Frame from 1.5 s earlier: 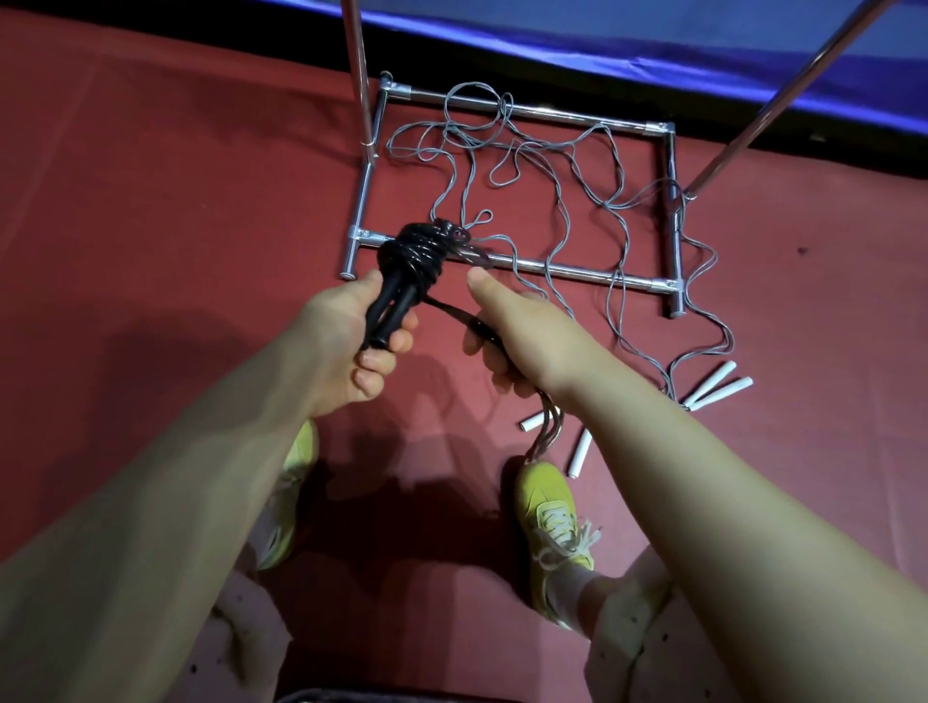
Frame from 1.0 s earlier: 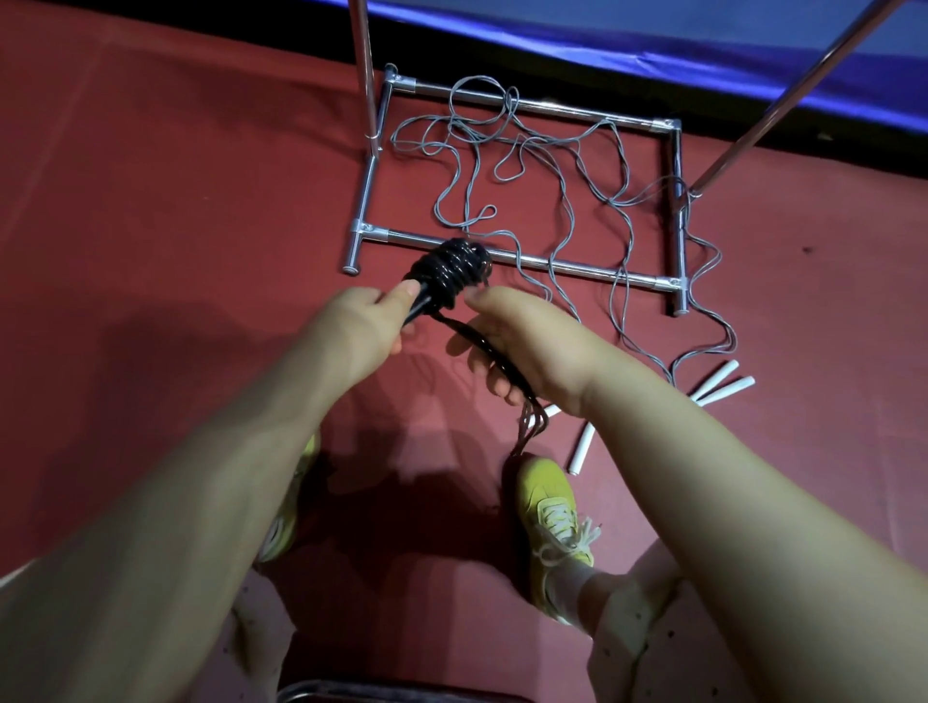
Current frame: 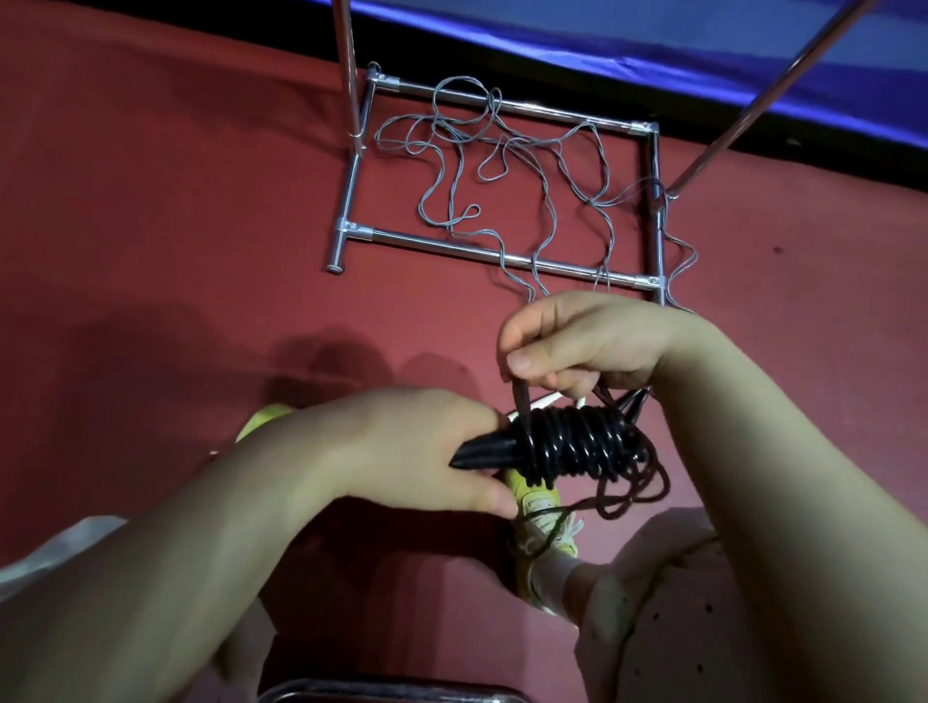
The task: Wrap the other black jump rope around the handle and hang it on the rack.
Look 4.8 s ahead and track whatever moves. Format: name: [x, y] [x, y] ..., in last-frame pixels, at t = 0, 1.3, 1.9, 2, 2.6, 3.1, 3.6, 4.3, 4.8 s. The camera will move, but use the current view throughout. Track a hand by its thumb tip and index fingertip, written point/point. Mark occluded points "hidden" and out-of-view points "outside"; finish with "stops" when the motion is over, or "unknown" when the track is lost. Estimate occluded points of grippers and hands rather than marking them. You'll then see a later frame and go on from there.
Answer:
black jump rope: [563, 442] [483, 257] [473, 255] [465, 248] [467, 276] [466, 284] [452, 293] [456, 293] [445, 291]
left hand: [514, 501]/[472, 462] [439, 259]/[489, 348] [427, 241]/[458, 359] [418, 229]/[442, 341] [452, 284]/[415, 341] [448, 295]/[464, 296] [453, 316]/[457, 309] [476, 322]/[442, 285] [422, 235]/[467, 350]
right hand: [511, 369]/[520, 377] [479, 259]/[471, 295] [476, 250]/[482, 312] [475, 244]/[508, 307] [467, 249]/[477, 308] [459, 283]/[482, 307] [453, 282]/[484, 347] [452, 254]/[467, 303] [461, 264]/[477, 305]

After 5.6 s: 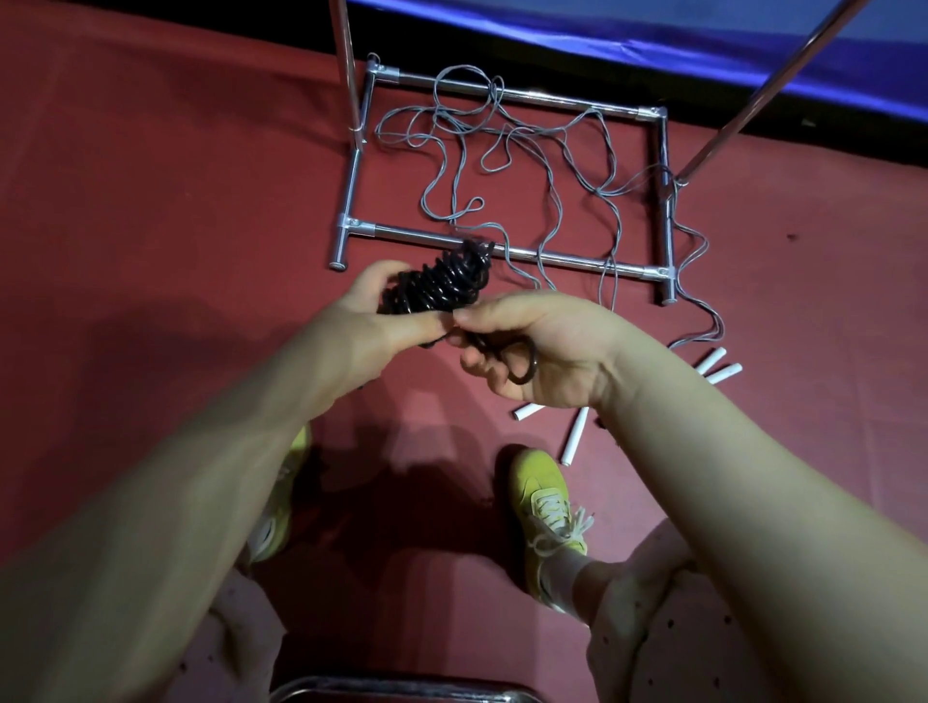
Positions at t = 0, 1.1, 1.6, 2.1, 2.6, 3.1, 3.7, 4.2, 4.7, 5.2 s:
black jump rope: [435, 286] [436, 312] [413, 284] [446, 294] [449, 323] [441, 313] [449, 309] [427, 318] [419, 348] [431, 352]
left hand: [463, 320]/[431, 276] [428, 299]/[454, 311] [452, 303]/[449, 289] [447, 262]/[457, 277] [460, 306]/[459, 301] [455, 327]/[447, 200] [455, 322]/[470, 236] [428, 310]/[467, 237] [409, 336]/[479, 291] [439, 337]/[475, 303]
right hand: [448, 323]/[451, 324] [485, 218]/[481, 223] [472, 208]/[457, 209] [531, 198]/[513, 219] [521, 210]/[502, 241] [475, 243]/[483, 267] [473, 243]/[480, 265] [485, 270]/[455, 262] [497, 316]/[452, 249] [470, 274]/[478, 289]

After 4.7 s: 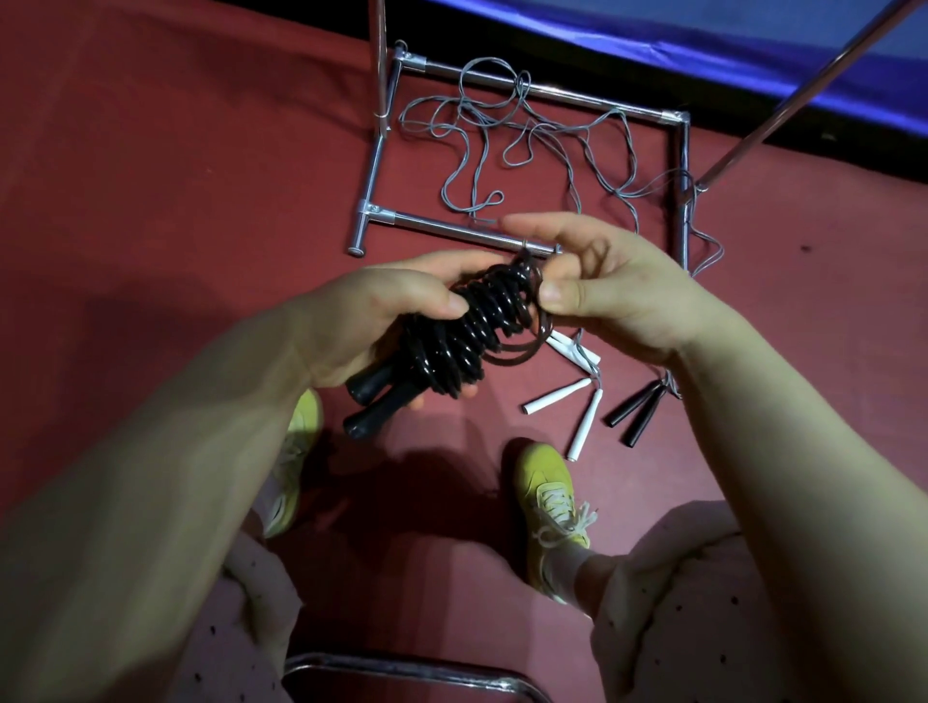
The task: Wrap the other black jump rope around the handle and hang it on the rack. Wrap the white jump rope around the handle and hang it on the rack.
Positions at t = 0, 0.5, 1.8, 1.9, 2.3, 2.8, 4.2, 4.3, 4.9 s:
white jump rope with gray cord: [571, 349] [571, 349] [571, 349] [571, 349] [571, 349] [571, 349] [571, 349] [541, 322] [545, 360]
left hand: [458, 317]/[526, 278] [484, 320]/[516, 290] unknown
right hand: [545, 302]/[500, 236] [515, 261]/[521, 277] unknown

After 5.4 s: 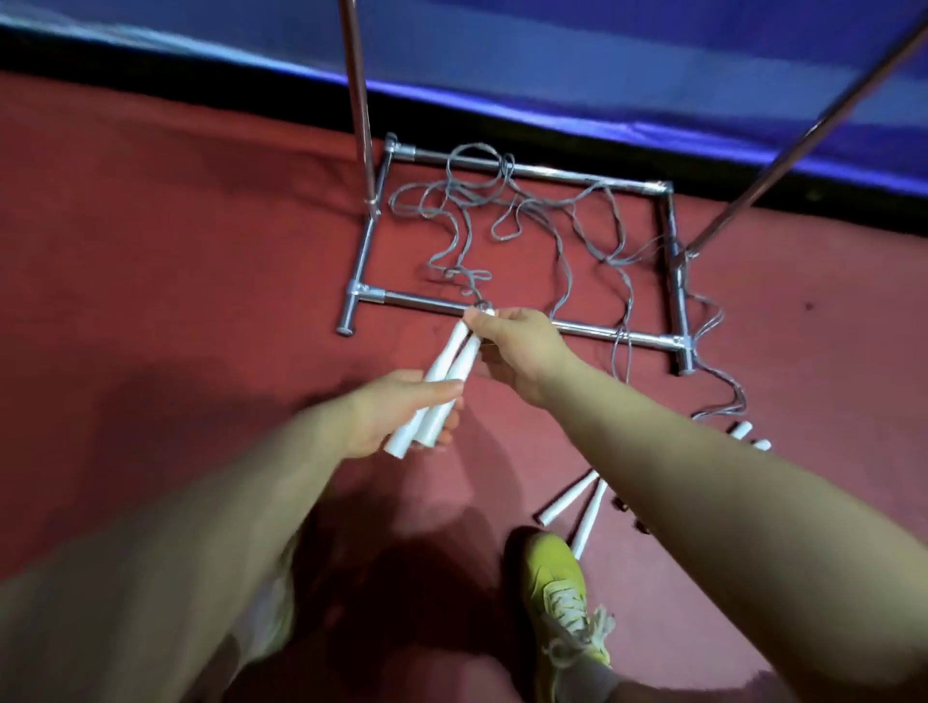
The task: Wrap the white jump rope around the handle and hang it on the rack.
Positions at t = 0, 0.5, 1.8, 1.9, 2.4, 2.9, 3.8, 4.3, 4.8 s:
white jump rope with gray cord: [444, 380] [364, 509] [467, 492] [463, 496] [413, 435] [409, 430] [486, 502] [402, 415] [400, 435]
left hand: [460, 385]/[461, 402] [400, 552]/[432, 575] [498, 569]/[534, 592] [506, 592]/[547, 569] [483, 474]/[497, 440] [493, 433]/[493, 345] [522, 539]/[494, 551] [437, 374]/[450, 400] [447, 452]/[449, 394]
right hand: [461, 311]/[471, 333] [453, 379]/[452, 433] [487, 425]/[508, 444] [487, 424]/[523, 424] [478, 384]/[469, 395] [465, 370]/[510, 421] [503, 441]/[509, 438] [490, 343]/[488, 422] [482, 457]/[490, 465]

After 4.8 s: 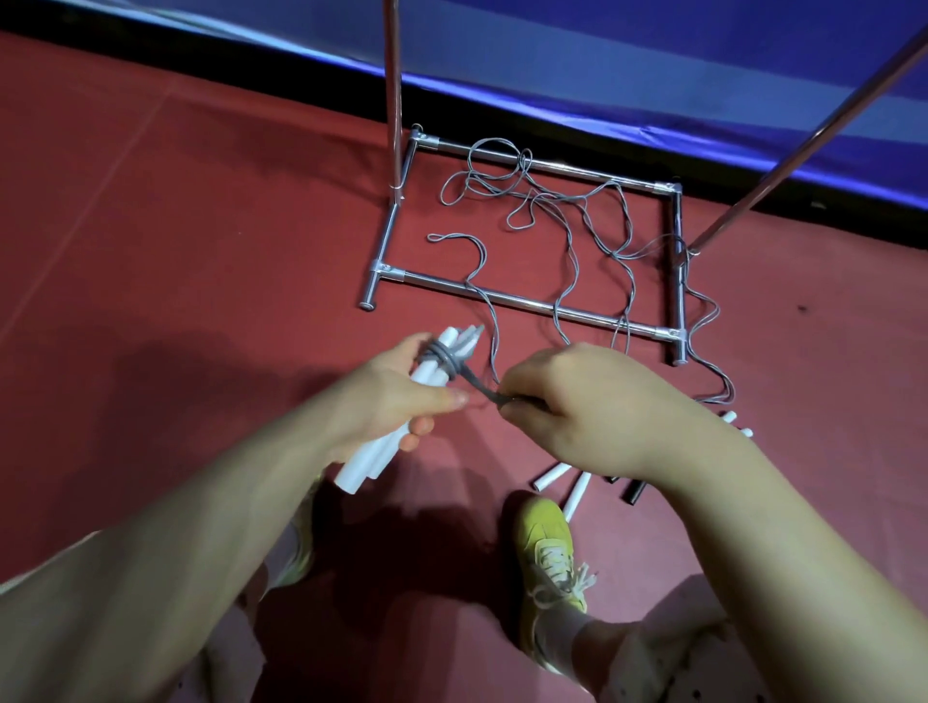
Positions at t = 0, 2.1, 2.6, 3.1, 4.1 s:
white jump rope with gray cord: [425, 384] [481, 378] [475, 366] [470, 355] [500, 352]
left hand: [463, 397]/[468, 352] [508, 386]/[486, 405] [456, 331]/[477, 416] [465, 367]/[432, 392] [457, 333]/[509, 439]
right hand: [493, 393]/[498, 403] [504, 326]/[531, 356] [494, 316]/[479, 370] [476, 336]/[472, 380] [521, 310]/[501, 343]

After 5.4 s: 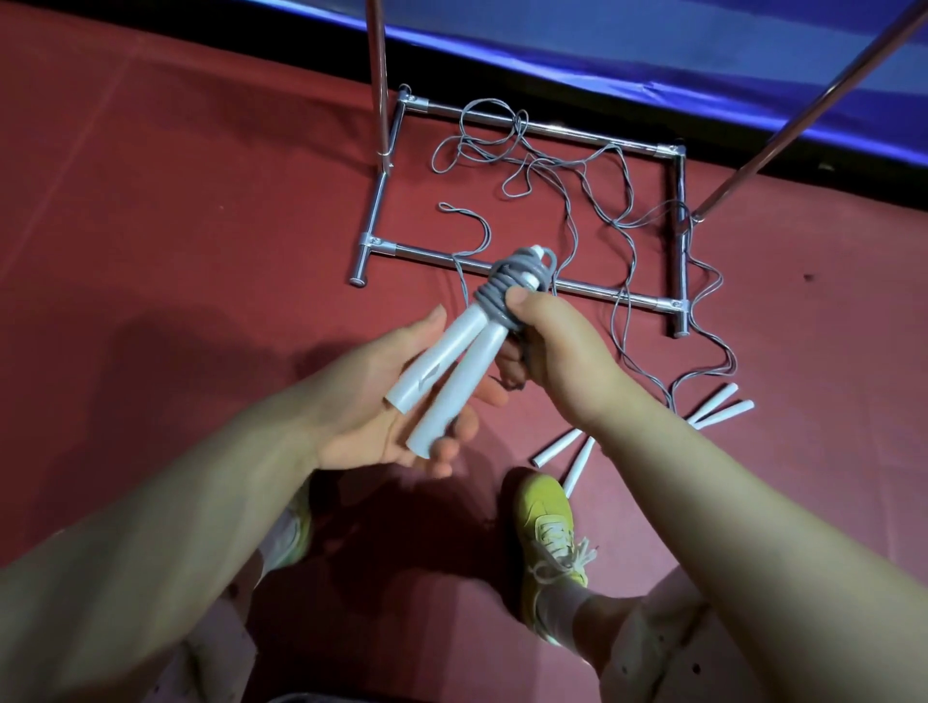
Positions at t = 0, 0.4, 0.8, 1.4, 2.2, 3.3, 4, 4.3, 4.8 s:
white jump rope with gray cord: [481, 330] [455, 341] [475, 346] [457, 336] [489, 334] [503, 325] [468, 332] [470, 336] [488, 335]
left hand: [442, 307]/[499, 411] [445, 323]/[444, 393] [477, 376]/[440, 386] [433, 317]/[443, 398] [457, 322]/[518, 408] [441, 306]/[515, 410] [442, 322]/[450, 390] [469, 362]/[419, 362] [438, 314]/[499, 425]
right hand: [493, 297]/[499, 340] [482, 308]/[476, 389] [469, 308]/[471, 357] [483, 315]/[497, 384] [513, 276]/[509, 328] [516, 276]/[500, 327] [493, 298]/[497, 378] [486, 288]/[471, 374] [504, 289]/[472, 315]

